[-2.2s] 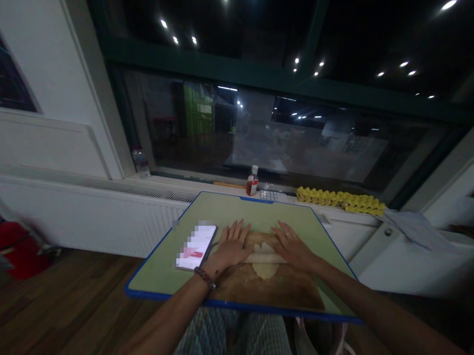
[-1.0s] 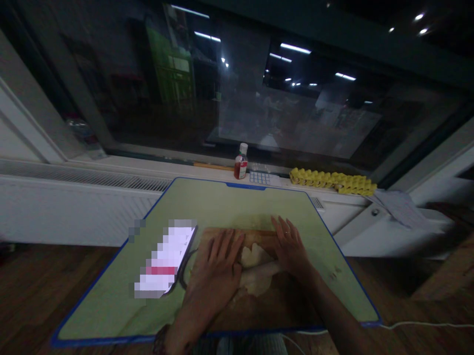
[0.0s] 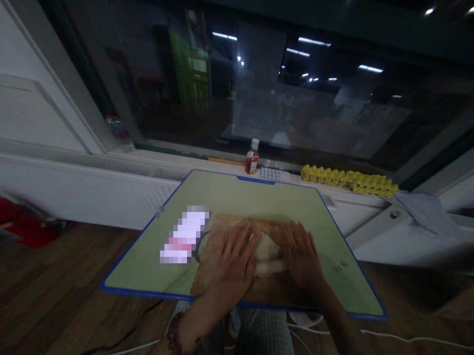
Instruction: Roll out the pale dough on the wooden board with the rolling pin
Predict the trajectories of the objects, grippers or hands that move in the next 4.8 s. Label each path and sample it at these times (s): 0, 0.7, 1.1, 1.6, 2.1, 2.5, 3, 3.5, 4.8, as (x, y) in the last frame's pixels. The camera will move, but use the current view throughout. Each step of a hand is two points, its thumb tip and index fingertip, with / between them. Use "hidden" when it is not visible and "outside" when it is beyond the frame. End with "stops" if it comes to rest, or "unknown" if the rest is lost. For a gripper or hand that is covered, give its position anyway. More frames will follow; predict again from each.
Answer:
wooden rolling pin: (261, 267) (259, 265) (261, 267) (253, 246) (268, 239) (292, 230) (293, 231) (297, 225) (258, 245)
pale dough: (265, 253) (265, 253) (265, 253) (265, 253) (264, 252) (263, 250) (261, 245) (254, 232) (259, 253)
left hand: (248, 259)/(259, 235) (249, 258)/(260, 234) (253, 257)/(262, 236) (241, 219)/(242, 212) (262, 275)/(278, 263) (265, 273)/(262, 244) (265, 261)/(272, 243) (250, 230)/(249, 234) (246, 235)/(249, 221)
right hand: (286, 247)/(281, 227) (285, 243)/(281, 224) (284, 243)/(280, 225) (271, 209)/(269, 196) (271, 242)/(267, 230) (288, 234)/(289, 224) (288, 233)/(290, 223) (295, 230)/(299, 221) (273, 235)/(265, 223)

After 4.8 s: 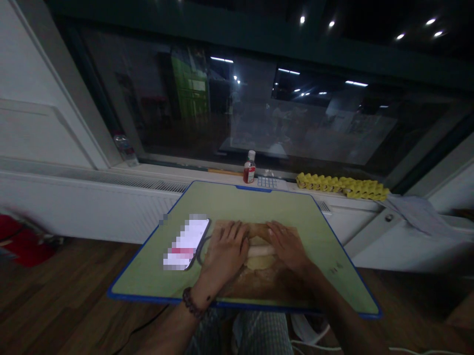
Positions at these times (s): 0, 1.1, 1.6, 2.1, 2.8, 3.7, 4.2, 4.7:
wooden rolling pin: (258, 250) (258, 253) (255, 240) (258, 252) (255, 246) (253, 249) (258, 258) (259, 264)
left hand: (246, 240)/(248, 227) (250, 245)/(257, 227) (251, 227)/(248, 216) (261, 248)/(260, 229) (246, 223)/(242, 208) (245, 230)/(245, 214) (253, 244)/(258, 226) (255, 253)/(261, 232)
right hand: (272, 240)/(263, 229) (271, 238)/(264, 227) (263, 220)/(258, 213) (269, 240)/(262, 229) (259, 229)/(256, 219) (259, 231)/(257, 215) (261, 242)/(258, 227) (263, 252)/(261, 234)

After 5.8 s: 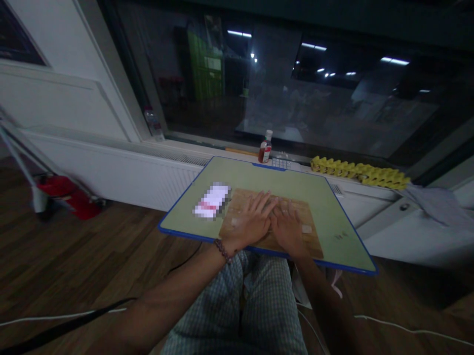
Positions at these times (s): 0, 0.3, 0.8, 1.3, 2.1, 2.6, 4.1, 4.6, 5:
wooden rolling pin: (271, 226) (269, 222) (271, 231) (268, 218) (285, 186) (289, 186) (276, 189) (262, 215) (265, 215)
left hand: (269, 217)/(276, 200) (267, 211)/(272, 196) (269, 226)/(278, 208) (260, 201)/(261, 190) (270, 233)/(272, 217) (260, 227)/(269, 222) (246, 198)/(245, 194) (258, 194)/(256, 187) (258, 198)/(258, 189)
right hand: (274, 216)/(272, 204) (272, 210)/(270, 199) (275, 224)/(271, 210) (278, 222)/(272, 209) (286, 189)/(284, 186) (288, 188)/(287, 185) (278, 192)/(276, 188) (267, 219)/(264, 209) (273, 192)/(268, 188)

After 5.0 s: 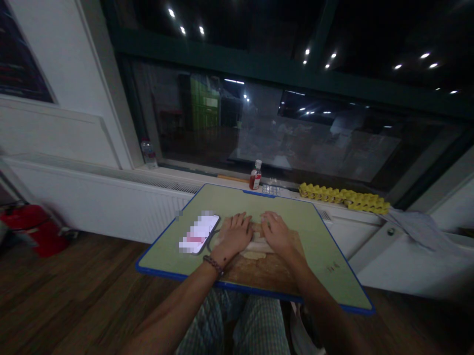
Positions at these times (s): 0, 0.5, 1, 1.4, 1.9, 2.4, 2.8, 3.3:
wooden rolling pin: (257, 247) (255, 248) (254, 239) (251, 233) (251, 232) (252, 240) (252, 236) (252, 230)
left hand: (249, 227)/(250, 218) (249, 232)/(247, 220) (244, 228)/(241, 216) (240, 217)/(234, 207) (239, 216)/(233, 210) (246, 229)/(243, 220) (247, 224)/(243, 215) (243, 213)/(238, 206)
right hand: (264, 222)/(260, 217) (265, 227)/(266, 221) (264, 222)/(267, 216) (270, 211)/(271, 214) (265, 215)/(264, 212) unknown

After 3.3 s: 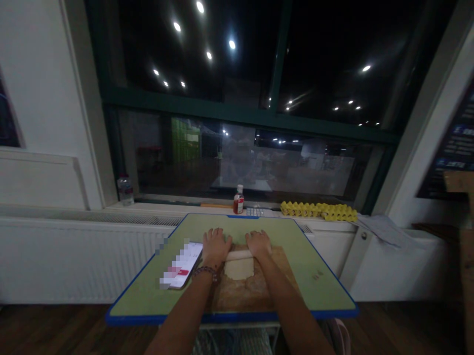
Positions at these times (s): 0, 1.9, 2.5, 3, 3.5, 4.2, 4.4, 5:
left hand: (229, 237)/(224, 232) (231, 241)/(227, 235) (238, 253)/(235, 244) (238, 248)/(233, 240) (235, 240)/(228, 227) (239, 247)/(232, 236) (239, 252)/(235, 239) (233, 243)/(226, 231)

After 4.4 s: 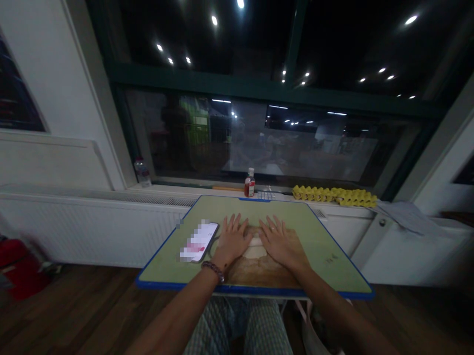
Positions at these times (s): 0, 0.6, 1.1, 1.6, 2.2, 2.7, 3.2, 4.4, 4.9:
left hand: (252, 232)/(247, 219) (245, 223)/(238, 212) (251, 228)/(243, 217) (257, 238)/(252, 224) (248, 224)/(240, 214) (254, 231)/(250, 222) (247, 224)/(238, 213) (258, 235)/(252, 224) (252, 230)/(247, 221)
right hand: (261, 233)/(259, 223) (256, 224)/(259, 217) (261, 225)/(258, 220) (266, 236)/(264, 229) (259, 223)/(259, 219) (265, 230)/(262, 224) unknown

